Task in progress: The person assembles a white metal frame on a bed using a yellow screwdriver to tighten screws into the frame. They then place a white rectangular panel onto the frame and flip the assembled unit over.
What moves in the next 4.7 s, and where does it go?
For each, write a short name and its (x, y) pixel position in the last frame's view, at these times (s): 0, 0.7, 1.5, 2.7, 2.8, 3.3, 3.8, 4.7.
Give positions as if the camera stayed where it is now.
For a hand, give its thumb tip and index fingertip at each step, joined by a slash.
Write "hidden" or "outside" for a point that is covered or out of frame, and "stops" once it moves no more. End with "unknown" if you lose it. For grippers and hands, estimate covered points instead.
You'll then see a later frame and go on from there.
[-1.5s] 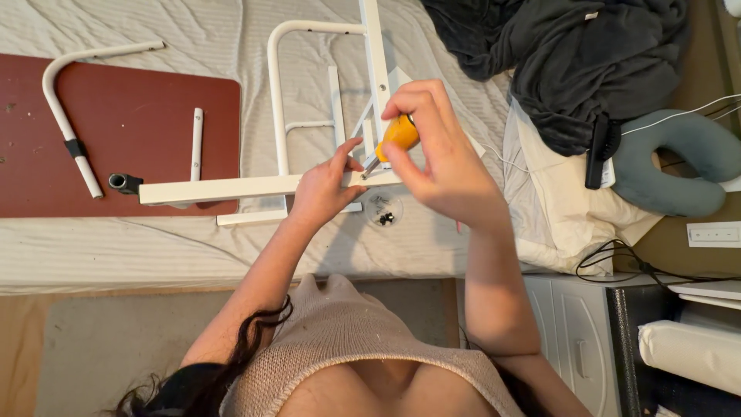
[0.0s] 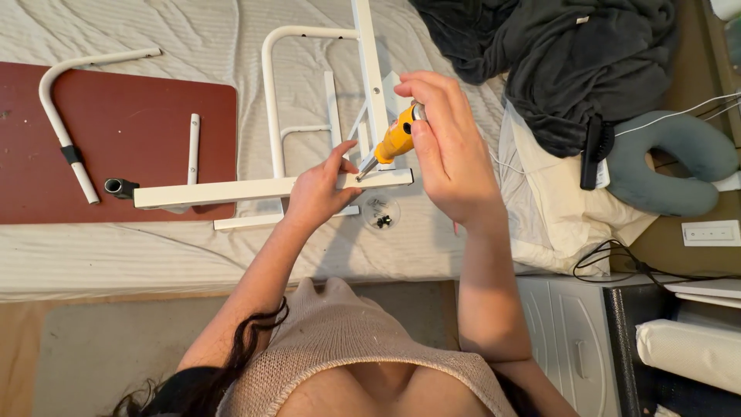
white metal frame: (321, 141) (319, 139) (320, 135) (319, 138) (319, 139) (319, 134) (320, 138) (306, 137)
right hand: (417, 121)/(401, 88) (395, 112)/(421, 94) (390, 134)/(383, 117) (385, 121)/(410, 100) (386, 143)/(396, 105) (389, 157)/(394, 116) (395, 138)/(406, 114) (421, 103)/(421, 127)

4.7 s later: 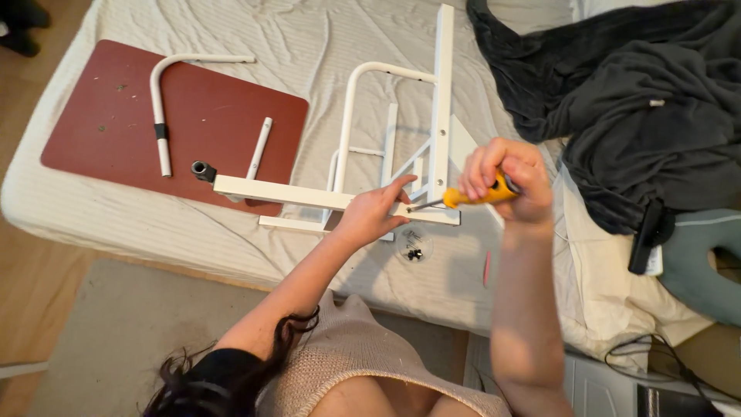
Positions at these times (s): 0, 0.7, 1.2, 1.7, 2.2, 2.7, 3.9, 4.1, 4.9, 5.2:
yellow screwdriver: (461, 197) (462, 194) (454, 199) (453, 183) (454, 179) (445, 190) (432, 178) (442, 187) (440, 186) (437, 178)
left hand: (407, 223)/(413, 178) (407, 225)/(415, 179) (405, 222)/(412, 177) (389, 219)/(373, 197) (391, 214)/(373, 198) (386, 214)/(366, 200) stops
right hand: (496, 155)/(490, 176) (507, 155)/(490, 173) (520, 167)/(490, 191) (492, 154)/(473, 179) (501, 129)/(481, 151) (496, 144)/(475, 166) (448, 133)/(441, 168) (486, 152)/(456, 172) (480, 147)/(457, 168) (447, 154)/(425, 172)

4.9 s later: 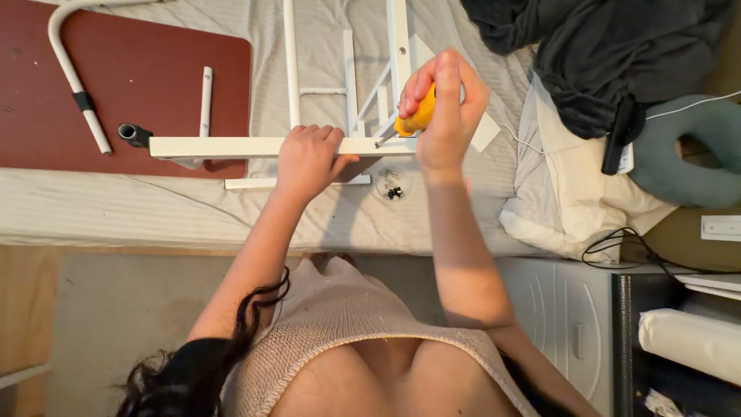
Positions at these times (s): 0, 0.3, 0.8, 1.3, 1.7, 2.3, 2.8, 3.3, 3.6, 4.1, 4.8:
yellow screwdriver: (409, 122) (398, 90) (388, 110) (401, 93) (419, 128) (532, 160) (485, 167) (459, 168) (448, 165) (435, 160) (447, 168)
white metal frame: (336, 102) (337, 104) (339, 102) (339, 102) (338, 116) (349, 98) (349, 98) (364, 99) (355, 109) (353, 106) (364, 97)
left hand: (357, 160)/(334, 148) (357, 166)/(337, 151) (360, 165)/(337, 154) (359, 167)/(338, 154) (360, 167)/(342, 147) (426, 187)/(435, 170) (467, 186)/(473, 177) (420, 146)/(424, 143) (415, 163)/(416, 159) (409, 157)/(413, 157) (404, 163)/(403, 160)
right hand: (448, 65)/(425, 96) (407, 80)/(386, 108) (451, 76)/(425, 113) (444, 51)/(421, 90) (365, 123)/(391, 114) (593, 181)/(558, 175) (508, 186)/(495, 183) (453, 185)/(451, 181) (441, 180)/(439, 175) (416, 192)/(410, 187) (424, 139)/(422, 135)

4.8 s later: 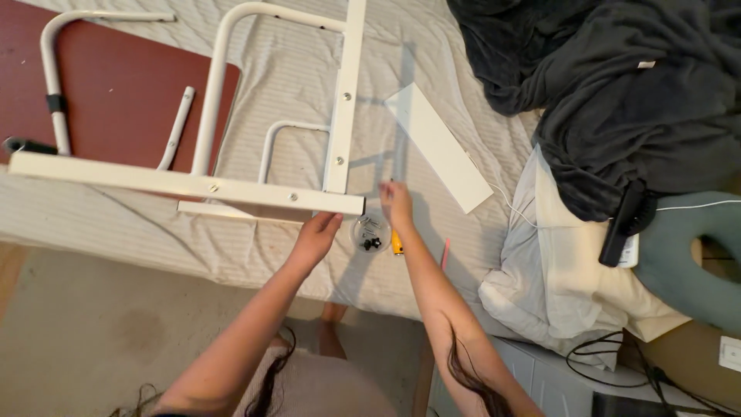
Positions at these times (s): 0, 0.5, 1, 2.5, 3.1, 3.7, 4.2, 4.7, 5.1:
white metal frame: (272, 145) (274, 126) (280, 142) (281, 169) (257, 153) (279, 162) (268, 146) (256, 191) (276, 200)
left hand: (338, 217)/(342, 213) (279, 150)/(293, 148) (227, 110)/(247, 120) (291, 154)/(304, 161) (295, 139)/(304, 150) (286, 147)/(285, 135) (202, 169)/(160, 164) (154, 168)/(115, 152) (150, 177)/(151, 191)
right hand: (381, 189)/(381, 185) (359, 61)/(360, 62) (342, 83)/(349, 82) (355, 109)/(360, 106) (336, 65)/(340, 41) (346, 34)/(358, 10) (376, 49)/(388, 45) (367, 111)/(377, 102) (377, 131)/(387, 119)

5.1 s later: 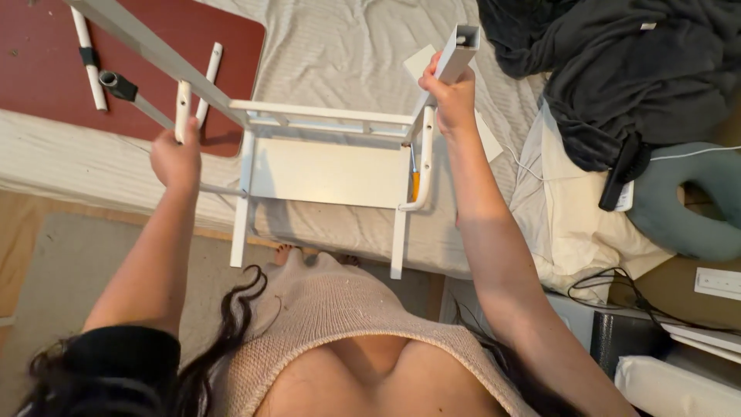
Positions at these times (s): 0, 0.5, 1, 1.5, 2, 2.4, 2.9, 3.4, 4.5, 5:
white metal frame: (326, 139) (291, 122) (320, 133) (341, 118) (347, 115) (346, 119) (345, 111) (357, 115) (365, 102) (371, 99)
white rectangular panel: (475, 119) (475, 119) (475, 119) (475, 119) (475, 119) (475, 119) (475, 119) (475, 119) (475, 119) (504, 69)
left hand: (191, 118)/(188, 133) (158, 98)/(163, 120) (212, 115)/(218, 116) (246, 101)/(252, 101) (257, 93)/(259, 94) (255, 96)/(254, 91) (260, 84)/(250, 85) (288, 104)/(268, 66) (425, 137)/(426, 140) (422, 136)/(424, 138)
right hand: (422, 78)/(433, 66) (412, 82)/(425, 74) (422, 87)/(433, 80) (445, 84)/(454, 79) (433, 140)/(451, 139) (436, 140)/(444, 140) (436, 151)/(438, 149) (444, 146)/(447, 135) (467, 159)/(464, 159) (469, 147)/(462, 151)

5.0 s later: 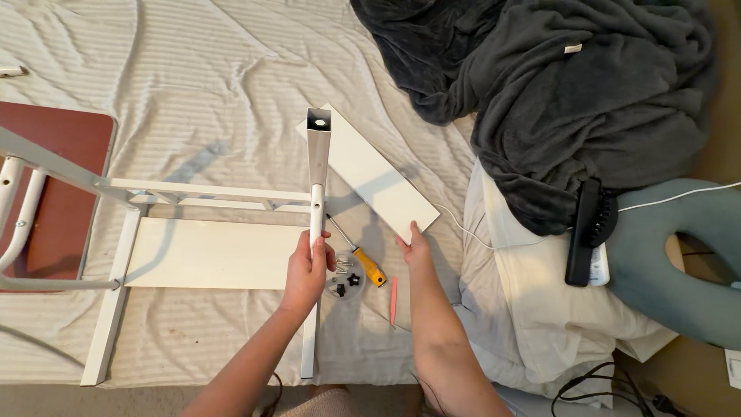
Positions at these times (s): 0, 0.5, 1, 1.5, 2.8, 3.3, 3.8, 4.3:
white metal frame: (212, 220) (204, 230) (174, 269) stops
white rectangular panel: (368, 174) (400, 156) (367, 101) outside (99, 249) (106, 245) stops
left hand: (322, 240)/(329, 239) (324, 235)/(320, 233) (205, 256)/(219, 249) outside (24, 238)/(30, 236) (19, 236)/(30, 232) (15, 235)/(24, 230) (16, 234)/(23, 230)
right hand: (413, 214)/(408, 217) (441, 218)/(434, 212) (480, 199)/(464, 188) (368, 248)/(359, 236) (350, 219)/(349, 218) (352, 215)/(354, 211) stops

